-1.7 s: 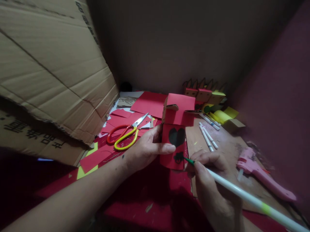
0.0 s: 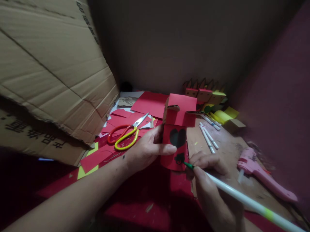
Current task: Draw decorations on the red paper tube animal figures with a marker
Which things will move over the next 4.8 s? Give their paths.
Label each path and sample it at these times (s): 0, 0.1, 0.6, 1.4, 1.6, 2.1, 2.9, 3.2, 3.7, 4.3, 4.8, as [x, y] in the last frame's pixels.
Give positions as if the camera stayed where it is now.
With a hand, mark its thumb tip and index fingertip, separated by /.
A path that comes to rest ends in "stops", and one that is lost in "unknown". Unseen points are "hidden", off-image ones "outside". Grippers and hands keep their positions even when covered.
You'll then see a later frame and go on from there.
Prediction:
white marker with green tip: [244, 198] [244, 197] [245, 197] [234, 200] stops
right hand: [195, 166]/[196, 173] [198, 165]/[198, 172] [196, 165]/[197, 172] [190, 167]/[193, 176] [190, 169]/[194, 179] [190, 166]/[193, 171] [190, 169]/[192, 178] [189, 168]/[193, 176] [189, 168]/[192, 177] [188, 167]/[189, 173] [188, 168]/[190, 174]

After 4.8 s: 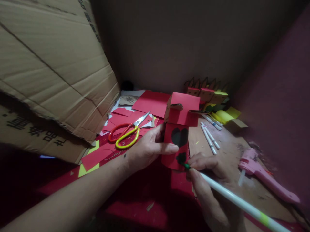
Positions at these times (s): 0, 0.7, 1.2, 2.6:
red paper tube animal figure: [179, 131] [179, 131] [179, 131] [174, 127]
white marker with green tip: [235, 199] [237, 199] [238, 197] [234, 185]
left hand: [182, 151]/[180, 132] [181, 150]/[179, 132] [181, 149]/[180, 133] [171, 138]/[180, 125]
right hand: [190, 167]/[191, 173] [190, 167]/[191, 175] [190, 166]/[191, 173] [208, 161]/[202, 162]

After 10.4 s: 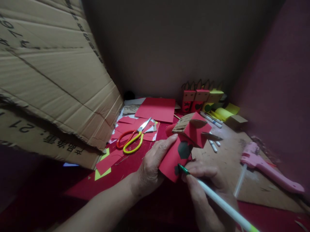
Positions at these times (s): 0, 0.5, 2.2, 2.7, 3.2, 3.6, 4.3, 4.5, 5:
red paper tube animal figure: [182, 147] [182, 147] [180, 143] [178, 141] [176, 138] [174, 136] [177, 142] [179, 144] [179, 144]
white marker with green tip: [219, 200] [218, 200] [220, 201] [218, 202] [220, 199] [215, 197] [211, 198] [210, 198] [218, 197]
left hand: [178, 165]/[177, 135] [178, 165]/[177, 135] [172, 159]/[169, 133] unknown

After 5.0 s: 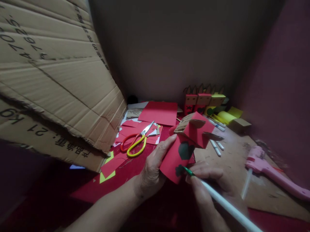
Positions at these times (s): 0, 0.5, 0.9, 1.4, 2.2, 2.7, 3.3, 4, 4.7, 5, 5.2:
right hand: [190, 174]/[194, 181] [189, 174]/[193, 182] [189, 172]/[192, 178] [189, 171]/[191, 178] [186, 172]/[189, 178] [189, 173]/[192, 181] [187, 174]/[190, 180] [188, 173]/[191, 178] [186, 174]/[189, 180] [190, 175]/[194, 182] [190, 173]/[194, 180]

